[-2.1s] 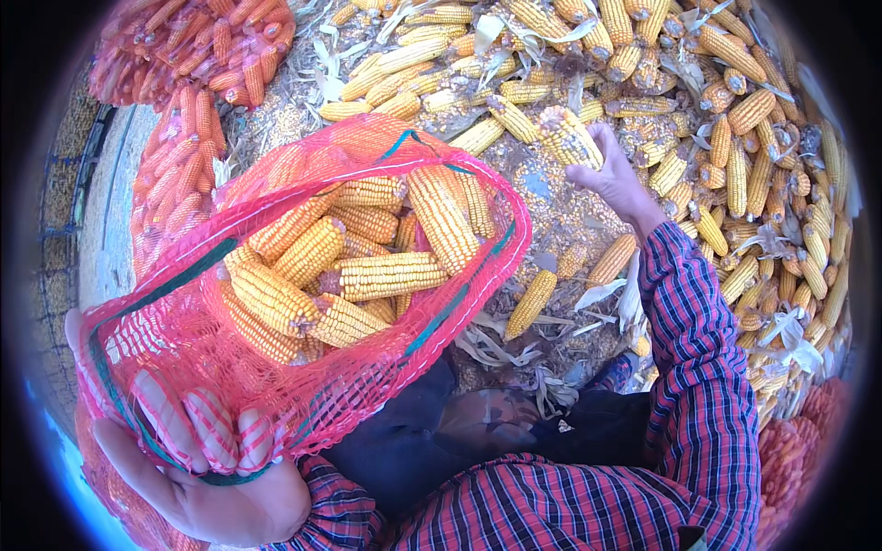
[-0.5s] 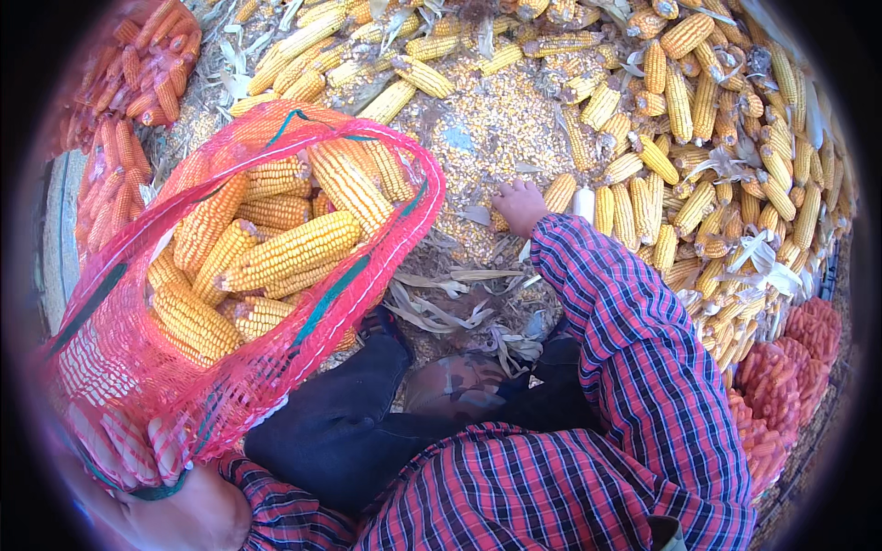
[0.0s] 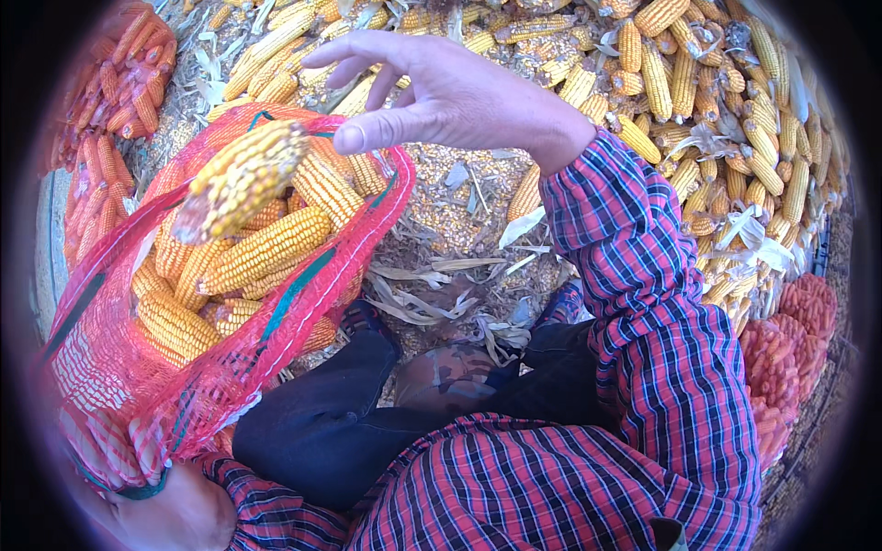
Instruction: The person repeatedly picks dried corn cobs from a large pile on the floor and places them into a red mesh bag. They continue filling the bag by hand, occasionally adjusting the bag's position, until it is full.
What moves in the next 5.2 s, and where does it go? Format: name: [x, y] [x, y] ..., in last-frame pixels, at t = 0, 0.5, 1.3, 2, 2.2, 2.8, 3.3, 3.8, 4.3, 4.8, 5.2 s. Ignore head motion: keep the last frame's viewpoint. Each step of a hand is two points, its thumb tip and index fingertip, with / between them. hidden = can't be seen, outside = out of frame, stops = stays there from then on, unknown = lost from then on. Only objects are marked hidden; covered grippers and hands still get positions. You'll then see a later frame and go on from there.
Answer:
red mesh bag: [232, 282] [242, 276] [239, 275] [236, 274] [236, 270] [220, 277] [162, 323] [200, 286] [213, 234] [102, 294] [50, 359]
bunch of corn cobs with a white husk: [563, 203] [563, 203] [563, 203] [567, 189] [564, 188] [557, 181] [288, 262] [306, 151] [368, 152] [164, 174] hidden
right hand: [382, 137]/[359, 79] [537, 196]/[523, 181] [548, 179]/[564, 168] [571, 209]/[589, 177] [558, 216]/[586, 171] [552, 211]/[568, 158] [358, 297]/[237, 210] [369, 161]/[373, 126] [429, 154]/[420, 159] [501, 173]/[462, 177] [107, 326]/[88, 330]

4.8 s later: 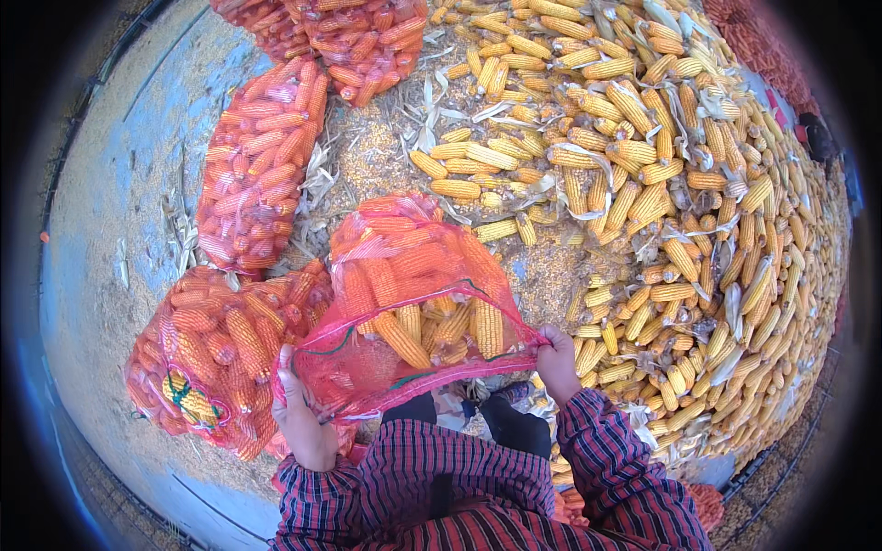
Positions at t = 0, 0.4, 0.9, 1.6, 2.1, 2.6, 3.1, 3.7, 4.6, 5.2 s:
red mesh bag: [413, 303] [377, 298] [401, 307] [392, 294] [394, 291] [371, 311] [353, 317] [378, 304] [364, 311] [371, 307]
bunch of corn cobs with a white husk: [434, 269] [347, 247] stops
left hand: [280, 367]/[289, 347] [229, 338]/[245, 333] [302, 402]/[284, 394] [278, 393]/[276, 415] [306, 391]/[311, 422] [293, 425]/[310, 455] [280, 455]/[303, 476] [327, 423]/[344, 447] [340, 478]/[358, 486] [328, 434]/[351, 459]
right hand: [537, 346]/[529, 345] [484, 355]/[469, 348] [487, 342]/[519, 339] [522, 331]/[501, 326] [475, 290]/[469, 286] [439, 307]/[425, 302] [414, 284]/[391, 286] [398, 251]/[408, 250] [387, 237]/[387, 246] [323, 236]/[345, 232]

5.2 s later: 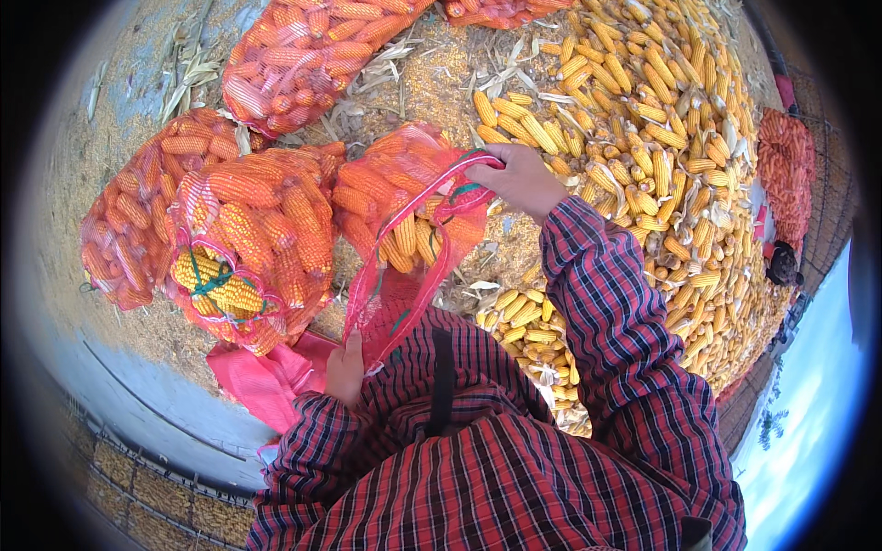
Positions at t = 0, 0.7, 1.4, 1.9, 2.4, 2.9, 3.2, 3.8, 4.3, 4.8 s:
red mesh bag: [409, 220] [412, 230] [405, 216] [404, 194] [389, 187] [389, 187] [389, 187] [389, 187] [413, 168] [408, 150]
pair of yellow corn cobs: hidden hidden hidden hidden hidden [480, 320] [476, 318] [486, 316] [541, 312] [417, 217]
left hand: [350, 334]/[360, 360] [345, 334]/[343, 321] [401, 198]/[400, 193] [394, 202]/[385, 200] [503, 336]/[526, 328] [461, 294]/[464, 288] [477, 303]/[477, 295] [482, 324]/[491, 317] [426, 247]/[439, 241] [414, 293]/[411, 279]
right hand: [467, 172]/[470, 171] [519, 193]/[509, 187] [509, 265]/[504, 260] [551, 195]/[546, 188] [517, 294]/[513, 289] [473, 337]/[473, 333] [464, 323]/[470, 320] [474, 319]/[484, 316] [526, 331]/[544, 304] [407, 252]/[420, 219]

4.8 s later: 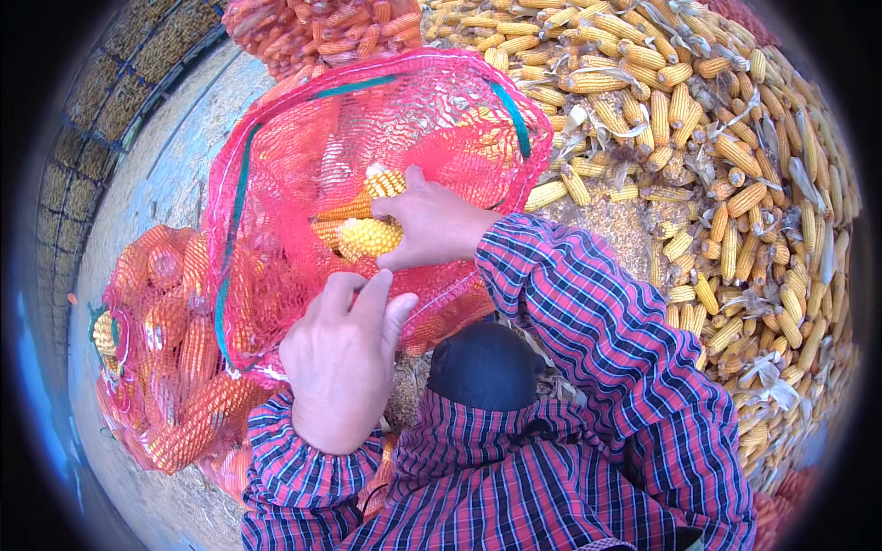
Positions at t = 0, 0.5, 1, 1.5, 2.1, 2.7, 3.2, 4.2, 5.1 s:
red mesh bag: [372, 200] [355, 231] [309, 247] [312, 283] [343, 294] [321, 295] [332, 307] [334, 255] [391, 224]
pair of yellow corn cobs: [375, 220] [354, 242] [354, 171] hidden hidden hidden hidden hidden hidden
left hand: [403, 314]/[383, 290] [219, 146]/[209, 122] [135, 234]/[114, 200] [112, 346]/[81, 316] [144, 433]/[107, 423] [145, 400]/[113, 395] [158, 415]/[133, 407] [245, 311]/[212, 266] [606, 291]/[620, 283]
right hand: [381, 269]/[385, 223] [363, 278]/[358, 247] [353, 189]/[362, 169] [363, 166]/[368, 169] [394, 164]/[399, 165] [313, 170]/[319, 158] [372, 176]/[381, 159] [706, 183]/[636, 155] [653, 324]/[661, 311]

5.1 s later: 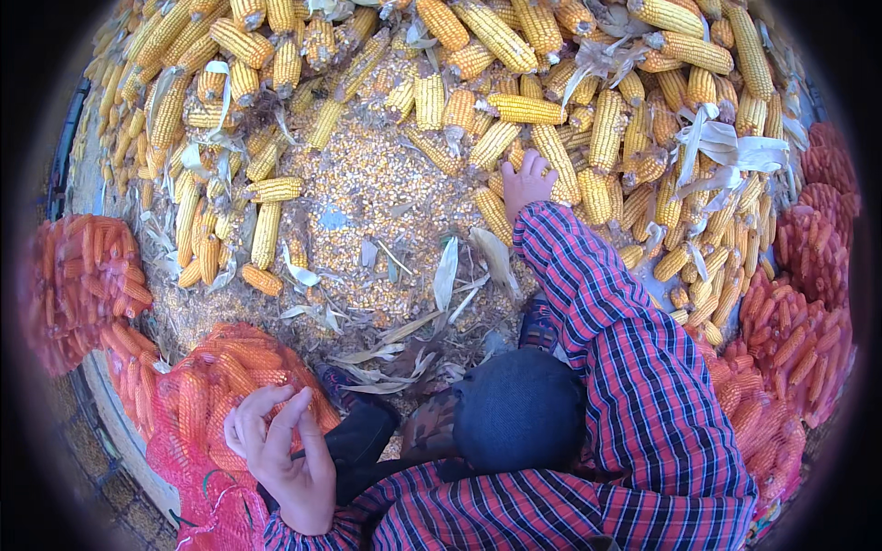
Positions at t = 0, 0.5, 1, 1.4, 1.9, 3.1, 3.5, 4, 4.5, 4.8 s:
red mesh bag: [220, 413] [220, 413] [204, 407] [199, 421] [214, 420] [215, 415] [215, 415] [190, 435] [200, 496] [186, 509]
pair of yellow corn cobs: [515, 168] [402, 168] outside [175, 474] hidden hidden hidden hidden hidden hidden
pair of yellow corn cobs: hidden hidden hidden hidden [551, 162] [269, 255] [157, 520] [131, 514] [166, 476] [151, 493]
left hand: [304, 419]/[305, 399] [235, 541]/[183, 512] [110, 480]/[110, 467] [103, 478]/[109, 477] [136, 472]/[133, 462] [204, 508]/[181, 501] [178, 525]/[157, 522] [199, 481]/[195, 472] outside outside
right hand: [515, 187]/[511, 164] [386, 209]/[384, 147] outside [186, 480]/[164, 460] [534, 207]/[544, 195] [275, 260]/[285, 250] [146, 504]/[166, 499] [110, 488]/[126, 486] [191, 478]/[164, 440] [106, 502]/[81, 459]

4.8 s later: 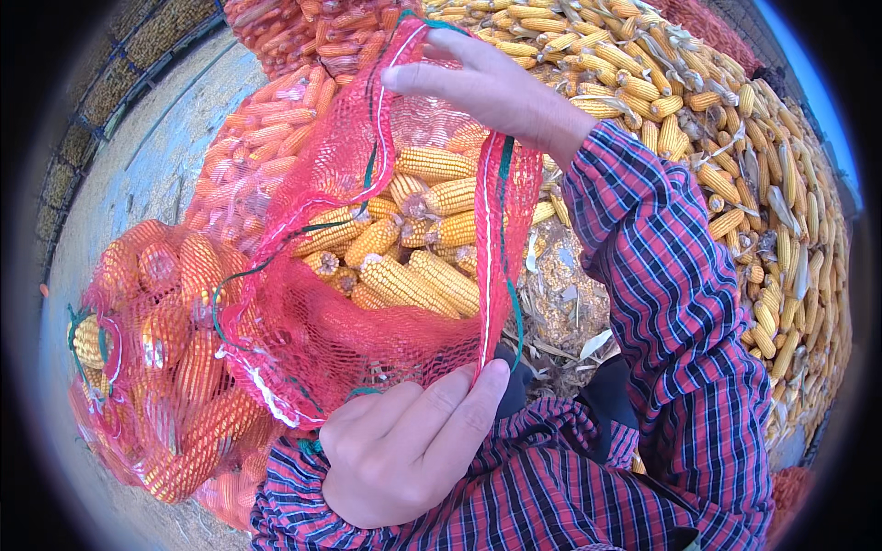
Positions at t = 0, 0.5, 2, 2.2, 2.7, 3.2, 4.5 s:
red mesh bag: [379, 241] [473, 231] [520, 217] [489, 204] [439, 232] [412, 230] [340, 307]
handful of long yellow corn cobs: hidden hidden [635, 321] [642, 277] [471, 182] [474, 168] [341, 257]
left hand: [461, 406]/[490, 363] [466, 327]/[482, 284] [524, 269]/[530, 232] [529, 292]/[543, 258] [515, 364]/[519, 337] [414, 267]/[405, 244] [220, 429]/[140, 292]
right hand: [396, 81]/[402, 46] [671, 233]/[657, 227] [628, 341]/[639, 330] [643, 312]/[634, 288] [484, 207]/[447, 215] [487, 211]/[458, 187] [390, 288]/[374, 245]

